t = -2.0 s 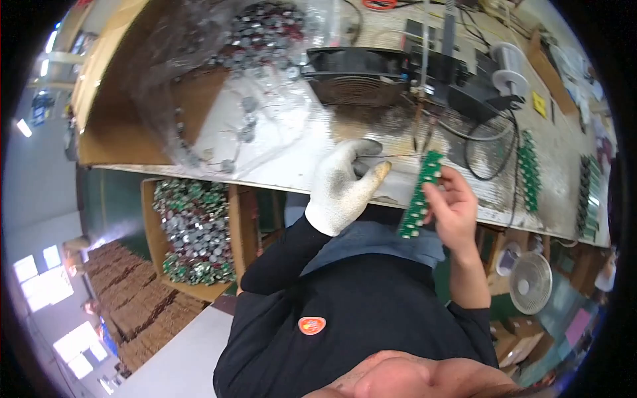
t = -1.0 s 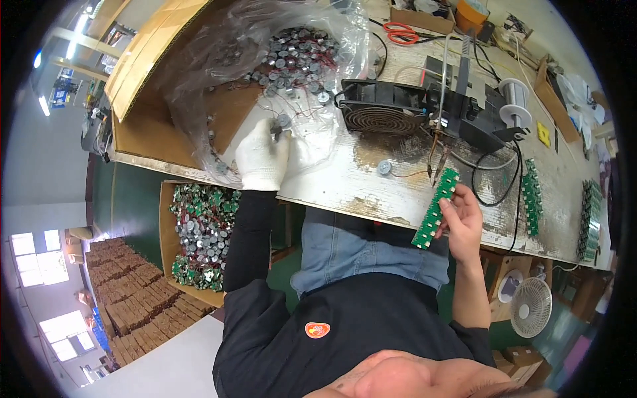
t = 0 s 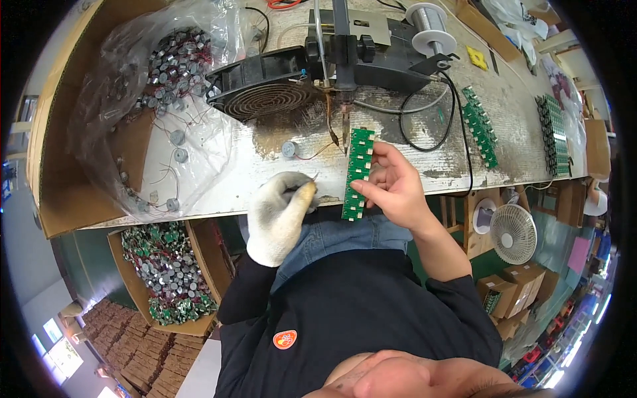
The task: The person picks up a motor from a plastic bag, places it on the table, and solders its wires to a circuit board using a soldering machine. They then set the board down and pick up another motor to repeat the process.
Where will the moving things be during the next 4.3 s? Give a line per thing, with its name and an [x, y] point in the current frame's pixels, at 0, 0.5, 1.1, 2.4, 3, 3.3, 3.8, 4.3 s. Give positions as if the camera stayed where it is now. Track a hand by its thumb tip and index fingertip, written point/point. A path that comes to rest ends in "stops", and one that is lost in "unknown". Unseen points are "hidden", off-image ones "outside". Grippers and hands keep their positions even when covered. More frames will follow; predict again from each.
small round wired motor: hidden hidden hidden hidden hidden [183, 150] [214, 127] hidden
left hand: [310, 187]/[311, 184] [330, 173]/[329, 173] [334, 166]/[333, 167] [337, 164]/[336, 167] [236, 169]/[224, 160] [189, 147]/[177, 136] [200, 138]/[195, 134] [209, 156]/[206, 145]

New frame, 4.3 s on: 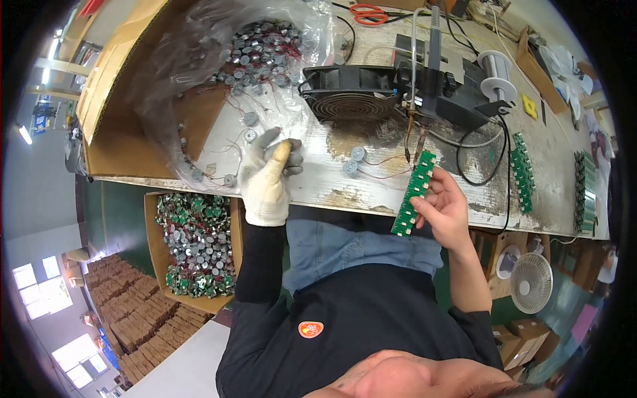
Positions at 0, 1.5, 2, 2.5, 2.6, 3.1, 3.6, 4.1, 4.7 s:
small round wired motor: [250, 135] [250, 135] [250, 135] [250, 135] [250, 135] [250, 135] [247, 136] [247, 150] hidden
left hand: [284, 143]/[280, 133] [396, 181]/[394, 185] [395, 185]/[393, 186] [395, 179]/[390, 180] [397, 178]/[392, 180] [387, 181]/[381, 176] [255, 141]/[237, 135] [260, 149]/[252, 144] [319, 161]/[320, 155]
right hand: [415, 203]/[423, 169] [409, 207]/[422, 161] [407, 209]/[419, 164] [406, 212]/[420, 166] [407, 212]/[422, 166] [406, 210]/[423, 163] [413, 204]/[428, 161] [413, 203]/[426, 161] [410, 209]/[429, 161]

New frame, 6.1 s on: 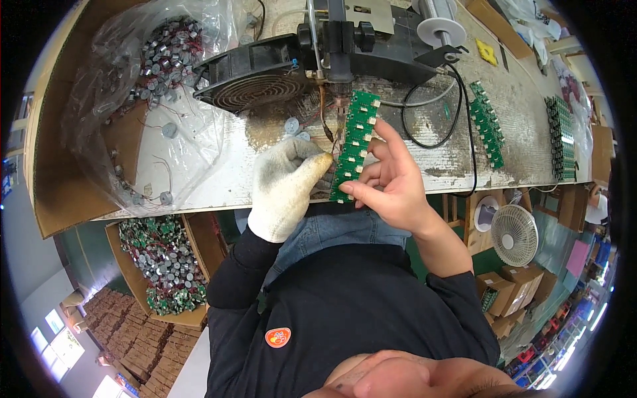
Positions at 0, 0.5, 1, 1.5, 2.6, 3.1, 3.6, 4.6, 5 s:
green circuit board strip: [355, 146] [354, 153] [354, 153] [356, 151] [368, 133] [367, 135] [361, 133] stops
small round wired motor: [166, 198] [166, 198] [166, 198] [166, 198] [145, 187] [192, 169] hidden hidden hidden
left hand: [322, 158]/[323, 159] [325, 162]/[326, 164] [332, 162]/[329, 167] [333, 159]/[331, 165] [177, 173]/[167, 177] [180, 155]/[180, 146] [286, 164]/[286, 164] [327, 155]/[329, 157] [326, 158]/[327, 161]
right hand: [348, 188]/[370, 117] [349, 193]/[370, 125] [349, 194]/[369, 124] [350, 192]/[370, 122] [359, 166]/[381, 110] [360, 168]/[380, 111] [355, 177]/[375, 114] [354, 176]/[367, 118] [353, 180]/[368, 121]

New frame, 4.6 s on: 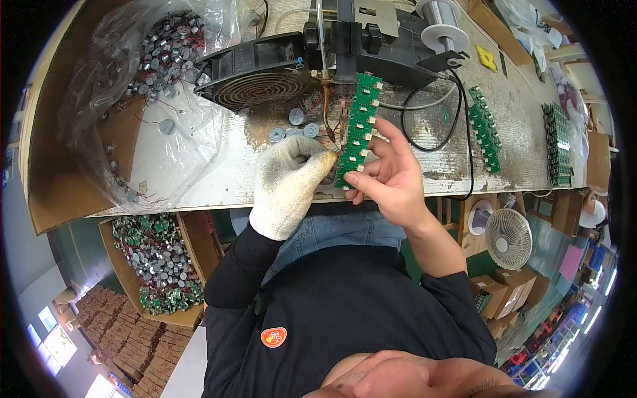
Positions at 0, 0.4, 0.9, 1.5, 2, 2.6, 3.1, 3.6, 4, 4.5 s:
green circuit board strip: [358, 131] [357, 135] [357, 138] [359, 139] [364, 135] [364, 135] [358, 135] [357, 127] [359, 122] [361, 117]
small round wired motor: [167, 126] [167, 126] [167, 126] [167, 126] [166, 128] [179, 154] hidden hidden hidden hidden
left hand: [327, 155]/[329, 157] [326, 159]/[326, 162] [330, 161]/[328, 163] [330, 163]/[326, 160] [181, 130]/[166, 133] [164, 129]/[161, 126] [257, 161]/[257, 151] [321, 167]/[319, 165] [323, 159]/[321, 159] [327, 157]/[325, 158]

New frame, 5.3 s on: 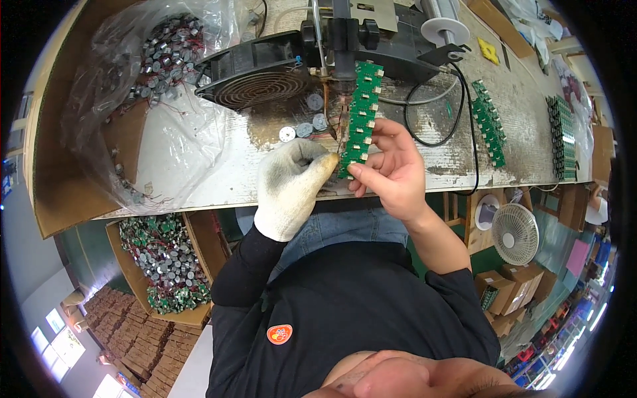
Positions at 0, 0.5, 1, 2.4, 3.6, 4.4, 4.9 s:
green circuit board strip: [361, 120] [364, 121] [372, 113] [361, 114] [369, 104] [369, 105] [369, 112]
left hand: [329, 159]/[328, 160] [332, 159]/[330, 161] [257, 159]/[239, 144] [302, 168]/[300, 167] [329, 157]/[330, 158] [333, 156]/[330, 159] [334, 166]/[329, 164]
right hand: [356, 169]/[366, 125] [358, 170]/[370, 126] [363, 158]/[375, 120] [357, 163]/[367, 119] [360, 154]/[373, 109] [360, 155]/[374, 110] [361, 162]/[375, 117]

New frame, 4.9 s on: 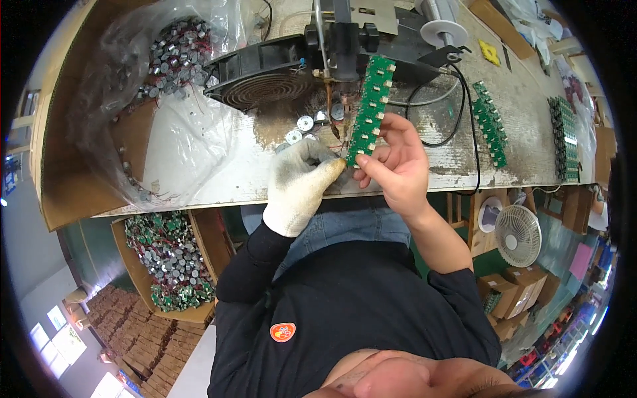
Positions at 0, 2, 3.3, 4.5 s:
green circuit board strip: [370, 111] [419, 106] [431, 89] [455, 109]
left hand: [337, 163]/[332, 162] [441, 120]/[444, 107] [413, 90]/[407, 78] [441, 109]/[451, 107]
right hand: [363, 160]/[377, 116] [455, 101]/[441, 100] [454, 90]/[437, 85] [429, 163]/[463, 130]

